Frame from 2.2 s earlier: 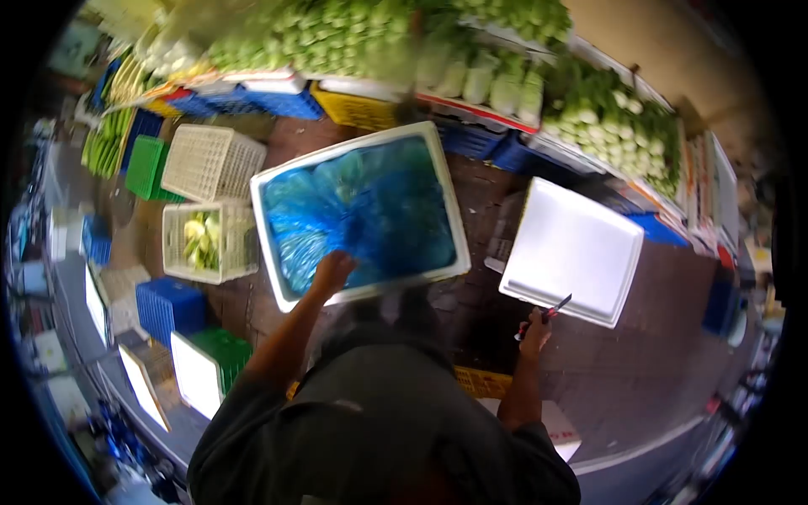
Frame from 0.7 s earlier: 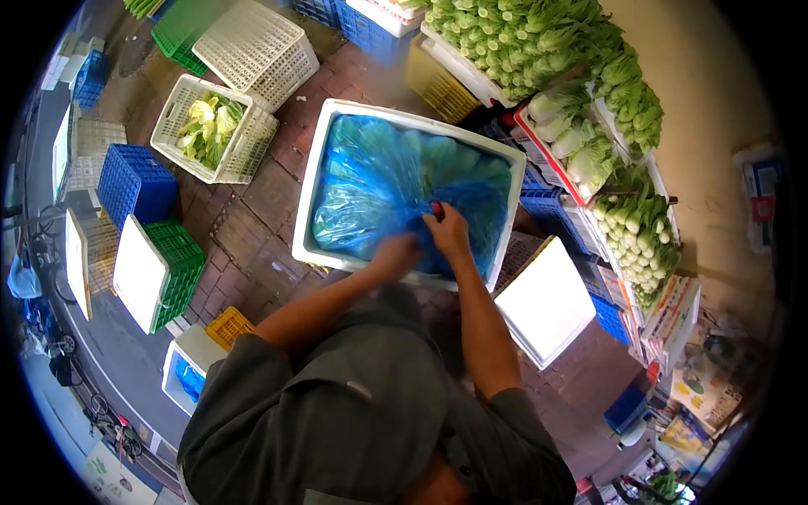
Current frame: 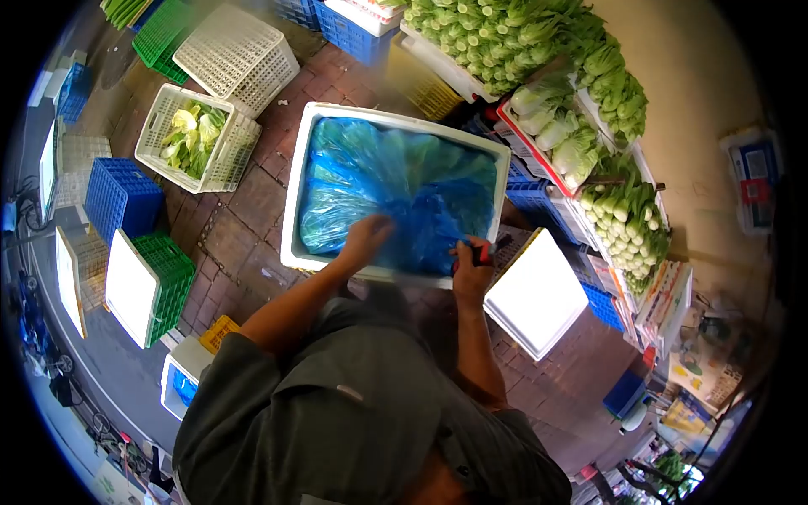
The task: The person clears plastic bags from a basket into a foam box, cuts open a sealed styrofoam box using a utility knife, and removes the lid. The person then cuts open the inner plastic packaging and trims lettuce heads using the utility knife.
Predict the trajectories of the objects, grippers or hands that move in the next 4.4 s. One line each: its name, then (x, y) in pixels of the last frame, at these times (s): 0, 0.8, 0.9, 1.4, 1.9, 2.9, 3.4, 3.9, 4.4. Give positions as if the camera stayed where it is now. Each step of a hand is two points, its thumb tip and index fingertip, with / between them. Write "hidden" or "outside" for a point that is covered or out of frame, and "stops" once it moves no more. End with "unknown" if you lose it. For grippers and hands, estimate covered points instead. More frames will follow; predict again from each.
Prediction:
red and black utility knife: (482, 254) (603, 250) (598, 233) (506, 140) (467, 228) (505, 194) (518, 146) (539, 176) (558, 210)
blue plastic liner bag: (398, 198) (410, 206) (403, 205) (370, 205) (384, 205) (405, 211) (404, 183) (393, 192) (397, 174)
left hand: (390, 229)/(386, 219) (293, 257)/(289, 256) (266, 273)/(263, 270) (259, 283)/(254, 270) (331, 188)/(316, 167) (344, 157)/(327, 145) (327, 106)/(322, 94) (313, 98)/(316, 108) (302, 147)/(295, 129)
right hand: (460, 243)/(463, 238) (593, 225)/(597, 223) (580, 210)/(586, 205) (453, 130)/(451, 118) (455, 228)/(460, 223) (492, 197)/(497, 197) (509, 147)/(519, 140) (487, 169)/(491, 168) (547, 200)/(545, 197)

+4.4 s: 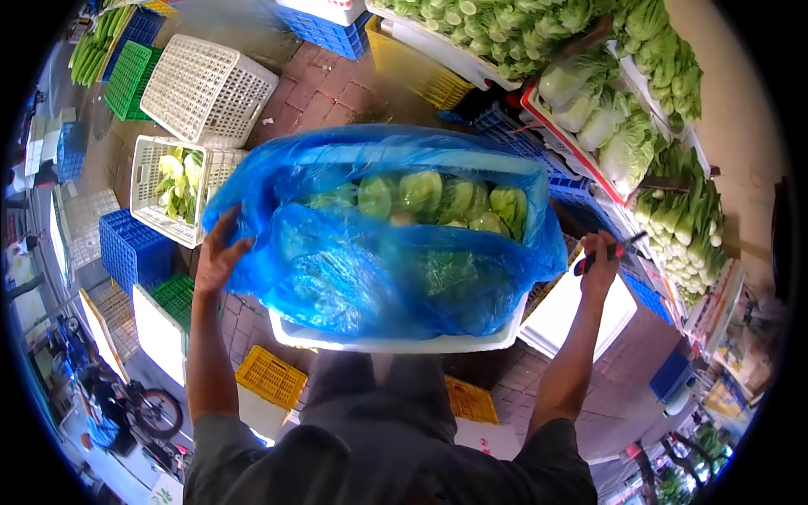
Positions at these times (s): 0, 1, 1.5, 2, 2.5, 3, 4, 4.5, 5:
red and black utility knife: (611, 251) (511, 230) (494, 360) (465, 303) (422, 222) (418, 222) (317, 362) (263, 354) (200, 298)
blue plastic liner bag: (385, 236) (382, 238) (388, 256) (391, 255) (392, 252) (384, 252) stops
clear plastic sheet: (410, 205) (410, 205) (410, 205) (410, 205) (397, 245) (394, 244) (266, 290) (181, 250) (156, 203)
left hand: (246, 236)/(237, 207) (292, 166)/(283, 135) (286, 354)/(282, 344) (260, 341)/(262, 338) (244, 349)/(251, 346) (296, 339)/(296, 330) (178, 289)/(191, 281) (108, 234)/(117, 234) (114, 199)/(113, 205)
right hand: (597, 237)/(595, 231) (508, 229)/(511, 212) (494, 361)/(495, 356) (521, 332)/(526, 325) (440, 228)/(441, 215) (440, 226)/(439, 220) (287, 355)/(289, 343) (261, 341)/(262, 342) (197, 297)/(205, 290)

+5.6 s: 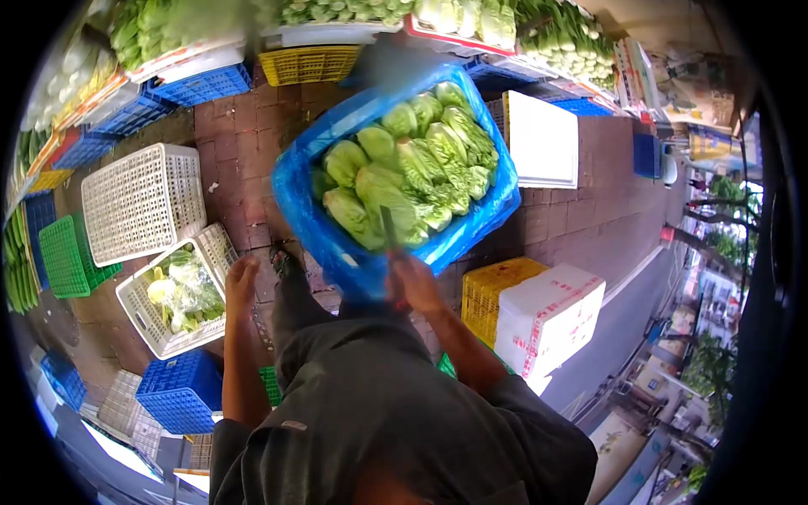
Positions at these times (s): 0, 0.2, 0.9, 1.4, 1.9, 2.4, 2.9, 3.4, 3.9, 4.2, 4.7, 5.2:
red and black utility knife: (393, 252) (428, 209) (402, 137) (416, 152) (449, 196) (497, 192) (473, 209) (204, 326) (182, 376) (175, 377) (183, 376) (180, 372)
green lettuce head: (423, 174) (423, 174) (421, 182) (428, 185) (433, 197) (463, 193) (387, 233) (245, 327) (220, 359) (220, 365) stops
left hand: (254, 264)/(256, 260) (280, 264)/(279, 261) (380, 180)/(367, 165) (381, 190)/(375, 183) (388, 196)/(375, 181) (477, 220)/(465, 163) (393, 250)/(370, 199) (232, 346)/(199, 307) (205, 378)/(181, 348) (202, 380)/(179, 353) (202, 383)/(180, 356) (202, 387)/(181, 360)
right hand: (395, 263)/(389, 266) (420, 221)/(421, 219) (400, 148)/(408, 142) (414, 161)/(416, 148) (445, 200)/(443, 179) (482, 199)/(487, 179) (473, 219)/(460, 211) (224, 329)/(194, 316) (189, 376)/(183, 371) (181, 376)/(165, 369) (186, 378)/(167, 362) (180, 369)/(169, 364)

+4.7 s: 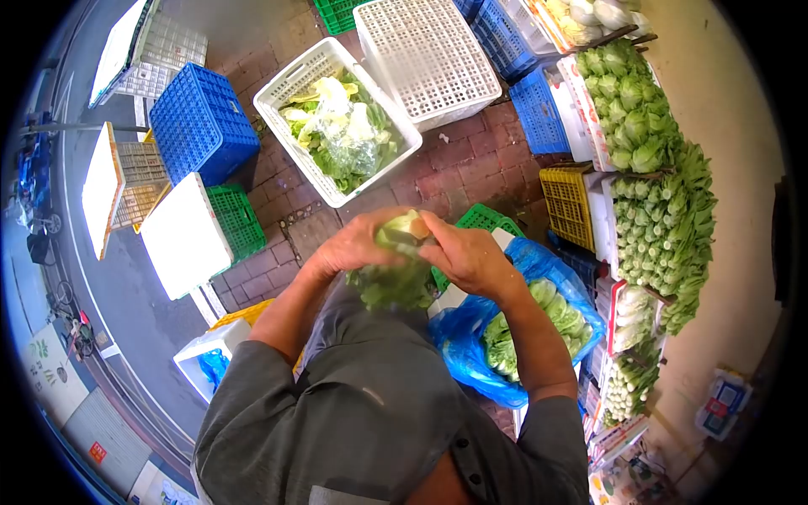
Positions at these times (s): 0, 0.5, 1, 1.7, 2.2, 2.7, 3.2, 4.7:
red and black utility knife: (422, 242) (413, 231) (391, 227) (370, 135) (448, 218) (464, 375) (456, 410) (375, 461)
green lettuce head: (393, 261) (385, 258) (370, 255) (357, 254) (357, 246) (491, 286) (540, 365) hidden
left hand: (404, 262)/(415, 217) (393, 259)/(403, 213) (380, 255)/(385, 209) (353, 249)/(357, 207) (326, 205)/(355, 200) (500, 251)/(503, 253) (562, 355)/(555, 338) (375, 456)/(373, 446)
right hand: (427, 251)/(427, 213) (425, 235)/(414, 208) (405, 238)/(399, 208) (374, 141)/(387, 155) (436, 184)/(437, 203) (477, 354)/(476, 347) (458, 405)/(456, 399) (374, 463)/(378, 462)

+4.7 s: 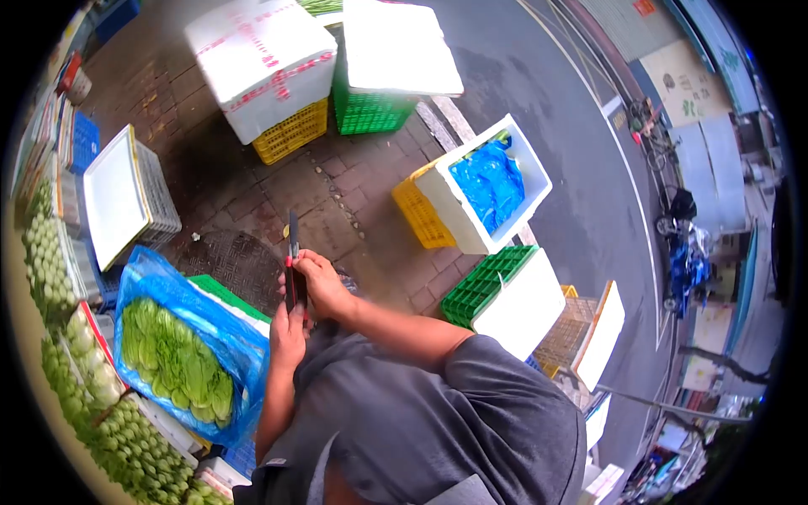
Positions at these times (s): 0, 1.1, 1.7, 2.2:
red and black utility knife: (293, 268) (364, 304) (349, 289) (431, 212)
left hand: (299, 304)/(305, 308) (344, 307)/(345, 300) (355, 262)/(346, 254) (422, 183)/(416, 179)
right hand: (294, 263)/(288, 263) (390, 288)/(385, 290) (435, 267)/(429, 263) (458, 224)/(443, 223)

